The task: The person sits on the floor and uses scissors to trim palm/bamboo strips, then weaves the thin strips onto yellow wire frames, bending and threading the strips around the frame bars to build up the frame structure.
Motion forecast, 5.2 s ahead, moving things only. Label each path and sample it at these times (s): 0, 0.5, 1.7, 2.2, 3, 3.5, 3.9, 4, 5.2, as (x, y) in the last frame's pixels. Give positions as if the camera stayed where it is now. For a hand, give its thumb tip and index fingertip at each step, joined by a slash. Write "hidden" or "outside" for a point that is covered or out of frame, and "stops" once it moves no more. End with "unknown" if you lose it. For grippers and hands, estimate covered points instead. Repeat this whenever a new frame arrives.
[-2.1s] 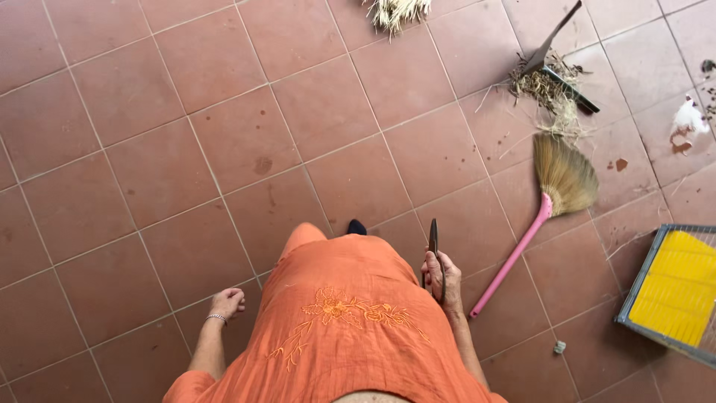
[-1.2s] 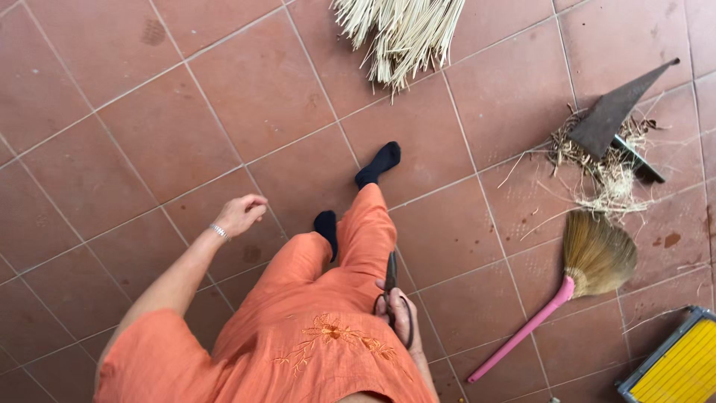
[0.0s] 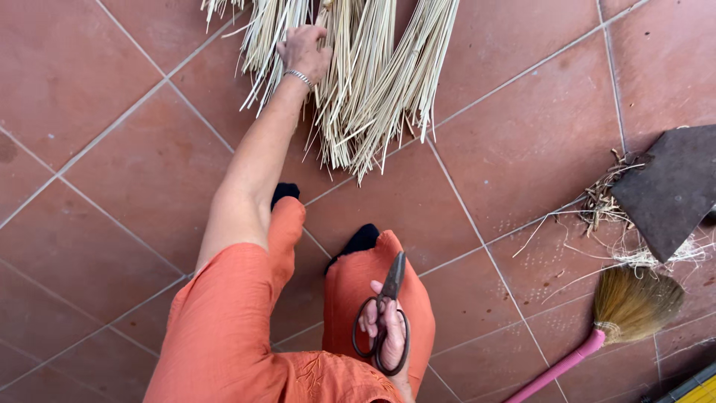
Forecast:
dark metal scissors: (385, 305) (449, 211) (508, 206) (511, 204) (524, 208) (516, 214) (511, 209) (511, 208) (518, 209)
tied bundle of pale strips: (222, 9) (222, 9) outside outside outside stops
tied bundle of pale strips: hidden hidden outside outside outside (270, 19) (203, 47) stops
left hand: (327, 44)/(326, 29) outside outside outside outside outside outside outside outside
right hand: (404, 298)/(385, 280) (463, 208)/(439, 189) (517, 206)/(500, 180) (520, 207)/(505, 180) (530, 210)/(517, 186) (517, 217)/(508, 189) (513, 212)/(506, 181) (513, 211)/(506, 182) (518, 211)/(514, 184)

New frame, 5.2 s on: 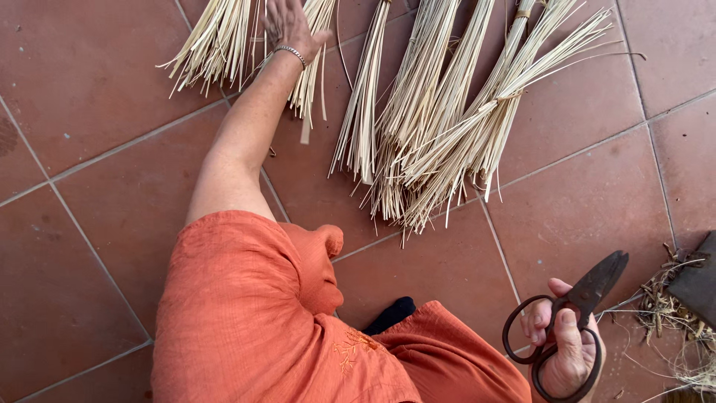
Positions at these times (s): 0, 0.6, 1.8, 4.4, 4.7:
dark metal scissors: (568, 311) (570, 296) (616, 271) (601, 268) (611, 274)
tied bundle of pale strips: (361, 101) (361, 101) (361, 101) hidden (291, 89)
tied bundle of pale strips: (313, 50) (313, 32) (603, 248) (575, 250) (581, 258)
left hand: (328, 29)/outside outside (427, 83)/(426, 84) unknown
right hand: (570, 313)/(558, 284) (565, 292)/(557, 273) (616, 245)/(622, 236) (584, 246)/(590, 235) (593, 253)/(599, 244)

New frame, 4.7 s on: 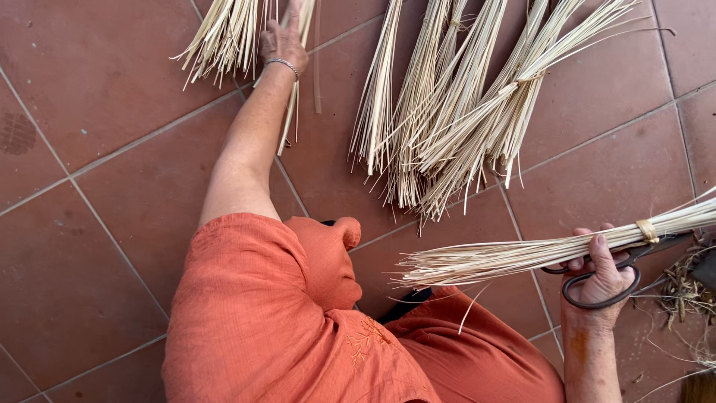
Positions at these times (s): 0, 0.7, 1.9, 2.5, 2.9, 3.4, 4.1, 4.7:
tied bundle of pale strips: (291, 78) (257, 42) stops
tied bundle of pale strips: (376, 90) (376, 90) hidden (318, 61) stops
tied bundle of pale strips: (414, 95) (414, 95) (414, 95) (320, 83) (326, 94) (276, 73) stops
tied bundle of pale strips: hidden hidden hidden (386, 110) (386, 110) (364, 99) (334, 80) (284, 114)
tied bundle of pale strips: (587, 244) (590, 244) (586, 248) (584, 252) (585, 252) (584, 258) (581, 255) (584, 251)
left hand: (297, 52)/outside (322, 11)/(312, 20) unknown
right hand: (600, 239)/(605, 230) (601, 239)/(607, 228) (597, 241)/(602, 231) (598, 247)/(601, 236) (593, 247)/(598, 236) (594, 253)/(599, 242) (590, 250)/(596, 239) (593, 246)/(599, 234)

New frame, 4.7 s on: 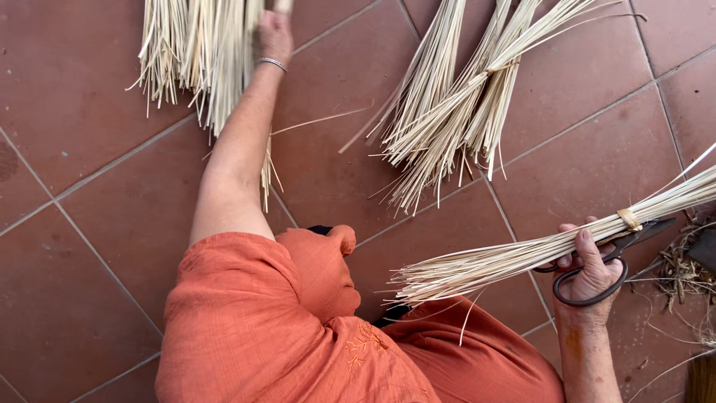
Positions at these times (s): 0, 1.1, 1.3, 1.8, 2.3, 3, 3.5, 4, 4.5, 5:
dark metal scissors: (606, 253) (618, 257) (619, 257) (615, 251) (611, 262) (600, 270) (601, 262) (604, 262) (599, 268) (595, 272)
tied bundle of pale strips: (264, 123) (258, 139) (258, 139) (258, 139) hidden hidden hidden hidden hidden hidden
thin bundle of pale strips: (401, 68) (401, 68) (401, 68) (333, 117) (299, 114) (296, 72) stops
tied bundle of pale strips: (432, 62) (432, 62) (432, 62) (432, 62) (432, 62) (390, 76) (353, 108) stops
thin bundle of pale strips: (487, 74) (487, 74) (487, 74) (487, 74) (487, 74) (487, 74) (388, 119) (380, 88) (403, 109) (413, 120)
left hand: (281, 2)/(284, 19) (335, 89)/(327, 79) (312, 100)/(299, 105) (356, 101)/(327, 111) (328, 62)/(303, 49) (371, 58)/(366, 49) (365, 129)/(344, 91) (358, 66)/(355, 66) (407, 60)/(401, 59) (447, 98)/(438, 88)
right hand: (585, 233)/(590, 220) (599, 237)/(605, 230) (598, 236)/(604, 229) (594, 232)/(599, 223) (591, 237)/(597, 224) (577, 250)/(584, 236) (578, 243)/(585, 228) (581, 242)/(588, 227) (577, 249)/(586, 235) (572, 253)/(579, 238)

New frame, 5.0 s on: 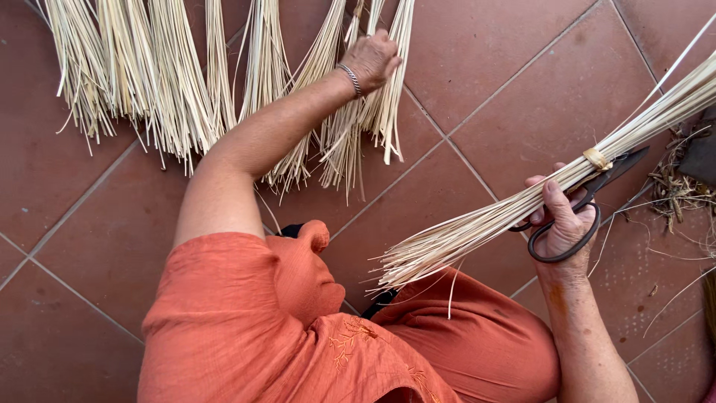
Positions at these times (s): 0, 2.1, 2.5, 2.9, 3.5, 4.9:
dark metal scissors: (580, 199) (501, 98) (465, 61) (456, 69) (449, 112) (418, 108)
thin bundle of pale strips: (356, 84) (376, 88) stops
tied bundle of pale strips: (392, 84) (392, 84) (392, 84) (392, 84) (392, 120) (382, 82)
tied bundle of pale strips: (557, 185) (447, 122) (429, 95) (424, 104) (413, 128) (406, 97)
left hand: (403, 57)/(391, 48) (371, 120)/(374, 116) (352, 141)/(355, 139) (363, 125)/(366, 125) (398, 125)/(382, 115) (399, 79)/(385, 88)
right hand: (553, 186)/(558, 169) (496, 59)/(505, 64) (438, 57)/(454, 54) (434, 60)/(446, 57) (426, 94)/(446, 98) (398, 113)/(414, 100)

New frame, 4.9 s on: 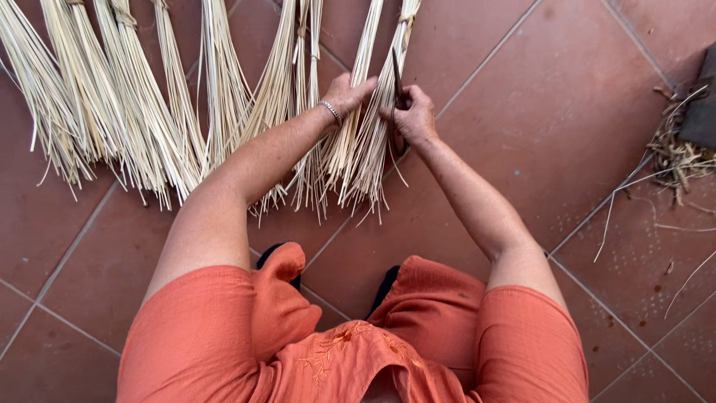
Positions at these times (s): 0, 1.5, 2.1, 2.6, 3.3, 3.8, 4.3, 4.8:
dark metal scissors: (398, 98) (507, 23) outside (361, 36) (341, 118) (330, 118) (372, 46) (536, 5)
tied bundle of pale strips: (357, 78) (352, 53) stops
tied bundle of pale strips: (386, 90) (469, 46) outside (220, 140) (239, 128) (255, 64) (201, 28) (438, 5)
left hand: (376, 73)/(365, 84) (344, 105)/(343, 101) (369, 100)/(367, 80) (210, 87)/(208, 85) (243, 111)/(243, 112) (265, 111)/(258, 112) (213, 104)/(201, 94) (295, 190)/(280, 177)
right hand: (379, 107)/(394, 92) (493, 12)/outside outside (340, 47)/(342, 32) (329, 132)/(329, 112) (318, 132)/(319, 111) (358, 39)/(356, 41) outside

